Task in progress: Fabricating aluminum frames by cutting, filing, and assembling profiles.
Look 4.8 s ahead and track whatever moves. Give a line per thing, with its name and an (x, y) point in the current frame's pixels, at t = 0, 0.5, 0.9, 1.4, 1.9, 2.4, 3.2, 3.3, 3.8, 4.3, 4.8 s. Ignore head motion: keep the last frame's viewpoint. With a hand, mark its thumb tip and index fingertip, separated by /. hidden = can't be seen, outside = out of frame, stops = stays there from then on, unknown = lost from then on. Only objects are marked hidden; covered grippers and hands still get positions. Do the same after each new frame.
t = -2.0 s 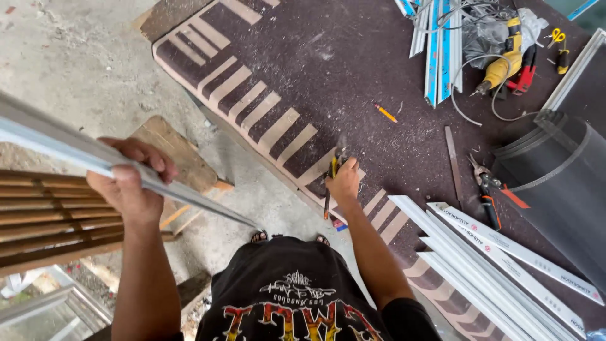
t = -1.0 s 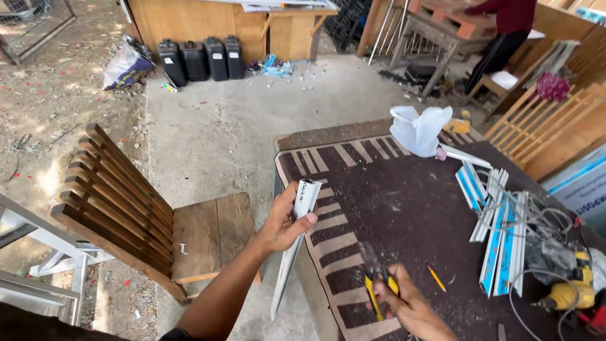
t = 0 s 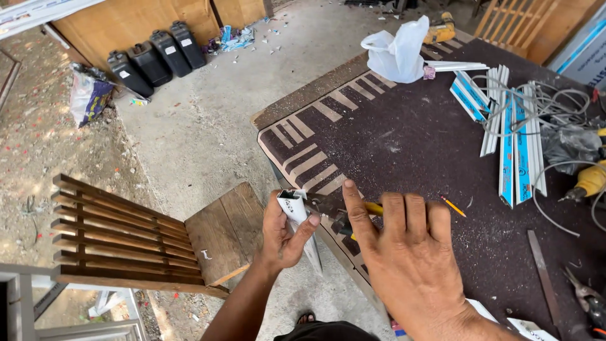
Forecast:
long white aluminum profile: (303, 227) (303, 232) (309, 243) (304, 235) (320, 205) (352, 188) (336, 143) (339, 145) (344, 157) (349, 171) (349, 169)
yellow-handled pliers: (346, 210) (343, 210) (360, 211) (371, 195) (403, 156) (374, 60) (341, 87) (345, 94) (351, 122) (399, 163) (414, 146)
thin curled white aluminum strip: hidden hidden hidden hidden hidden hidden hidden hidden (348, 114) (372, 142) (382, 136)
left hand: (317, 217)/(306, 204) (277, 209)/(300, 214) (289, 208)/(311, 226) (321, 203)/(324, 197) (339, 228)/(337, 199) (364, 137)/(380, 138) (350, 139)/(341, 116) (351, 140)/(343, 121) (354, 148)/(349, 131) (356, 144)/(344, 132) (353, 146)/(346, 138)
right hand: (382, 232)/(358, 193) (382, 206)/(377, 195) (399, 208)/(379, 185) (405, 209)/(398, 185) (419, 185)/(421, 148) (330, 83)/(345, 73) (330, 99)/(333, 97) (334, 108)/(336, 107) (340, 131)/(343, 129) (391, 171)/(394, 171) (407, 156)/(409, 154)

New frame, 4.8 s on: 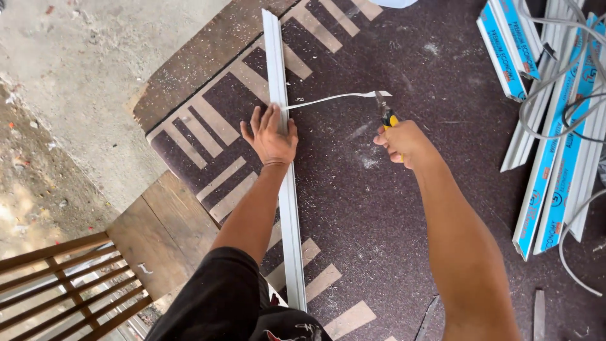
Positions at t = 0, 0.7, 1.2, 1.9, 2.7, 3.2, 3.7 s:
long white aluminum profile: (285, 166) (277, 169) (297, 162) (294, 150) (314, 172) (329, 188) (330, 194)
yellow-handled pliers: (389, 120) (338, 175) (300, 145) (293, 126) (443, 303) (449, 236) (447, 233)
thin curled white aluminum strip: (339, 96) (319, 105) (319, 105) (321, 89) (424, 251) (448, 202) (444, 202)
left hand: (289, 123)/(276, 106) (281, 120)/(274, 102) (306, 77)/(313, 56) (314, 51)/(312, 36) unknown
right hand: (376, 141)/(380, 137) (326, 175)/(327, 180) (294, 156)/(302, 163) (280, 135)/(290, 146) (429, 307)/(438, 306) (439, 253)/(452, 250) (440, 244)/(452, 243)

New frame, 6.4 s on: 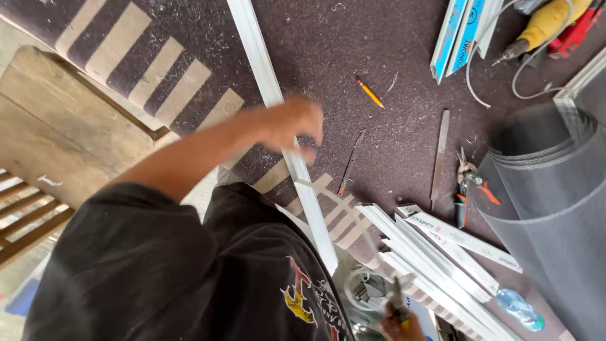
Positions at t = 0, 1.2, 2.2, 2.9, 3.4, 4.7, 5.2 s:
long white aluminum profile: (273, 99) (280, 107) (280, 107) (282, 108) (266, 91) (307, 131) (306, 119)
yellow-handled pliers: (399, 308) (432, 173) (418, 339) (321, 216) (303, 189) hidden outside
thin curled white aluminum strip: (365, 227) (385, 127) (315, 182) (324, 176) (326, 161) hidden outside
left hand: (306, 151)/(311, 132) (302, 177)/(306, 152) (305, 175)/(308, 161) (346, 110)/(356, 132) (344, 121)/(348, 119) (361, 105)/(335, 57) unknown
right hand: (391, 315)/(394, 309) (420, 166)/(410, 169) (409, 339)/(396, 310) (319, 231)/(326, 225) (299, 202)/(308, 200) unknown

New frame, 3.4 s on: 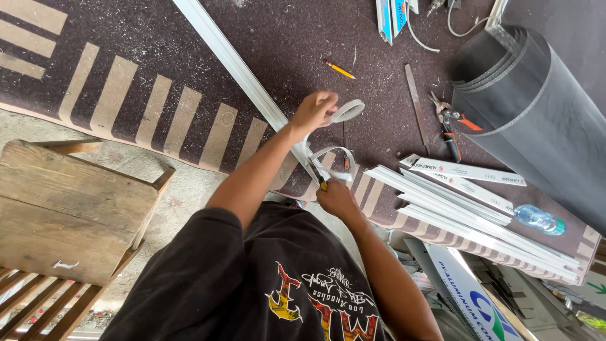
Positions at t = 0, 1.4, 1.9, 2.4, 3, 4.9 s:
long white aluminum profile: (260, 99) (305, 124) (299, 113) (293, 102) (282, 94) hidden
yellow-handled pliers: (320, 180) hidden (530, 322) (595, 324) (455, 306) hidden
thin curled white aluminum strip: (333, 142) hidden (520, 283) outside (446, 282) hidden
left hand: (337, 100)/(339, 100) (346, 84)/(310, 51) unknown

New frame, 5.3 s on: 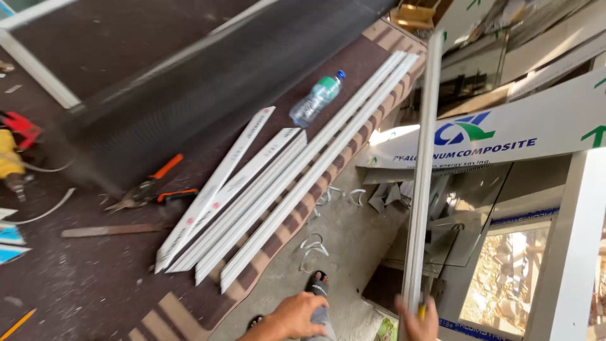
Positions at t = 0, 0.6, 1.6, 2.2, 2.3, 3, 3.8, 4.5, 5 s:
yellow-handled pliers: (424, 305) (326, 185) (360, 180) (208, 313) (178, 333) outside stops
flat metal file: (114, 230) (114, 230) (114, 230) (114, 230) (114, 230) (115, 247) outside outside outside
long white aluminum profile: (423, 180) (330, 125) (271, 217) hidden hidden hidden hidden hidden hidden
left hand: (322, 327)/(323, 300) (251, 239)/(240, 220) (245, 260)/(233, 239) outside outside outside outside outside unknown
right hand: (405, 308)/(414, 311) (317, 179)/(321, 181) (349, 192)/(343, 190) (211, 330)/(201, 303) outside/(165, 320) (157, 234)/(156, 226) outside outside outside

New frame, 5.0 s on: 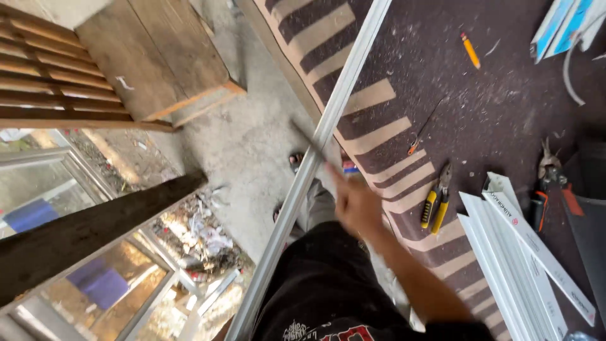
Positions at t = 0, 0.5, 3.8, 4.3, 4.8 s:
long white aluminum profile: (316, 163) (328, 128) hidden (328, 136) (310, 193)
flat metal file: (312, 147) (347, 51) outside (327, 147) (320, 130)
right hand: (348, 159)/(337, 139) (358, 88)/(356, 64) (403, 36)/(409, 9) (353, 174)/(345, 149) (334, 183)/(330, 172)

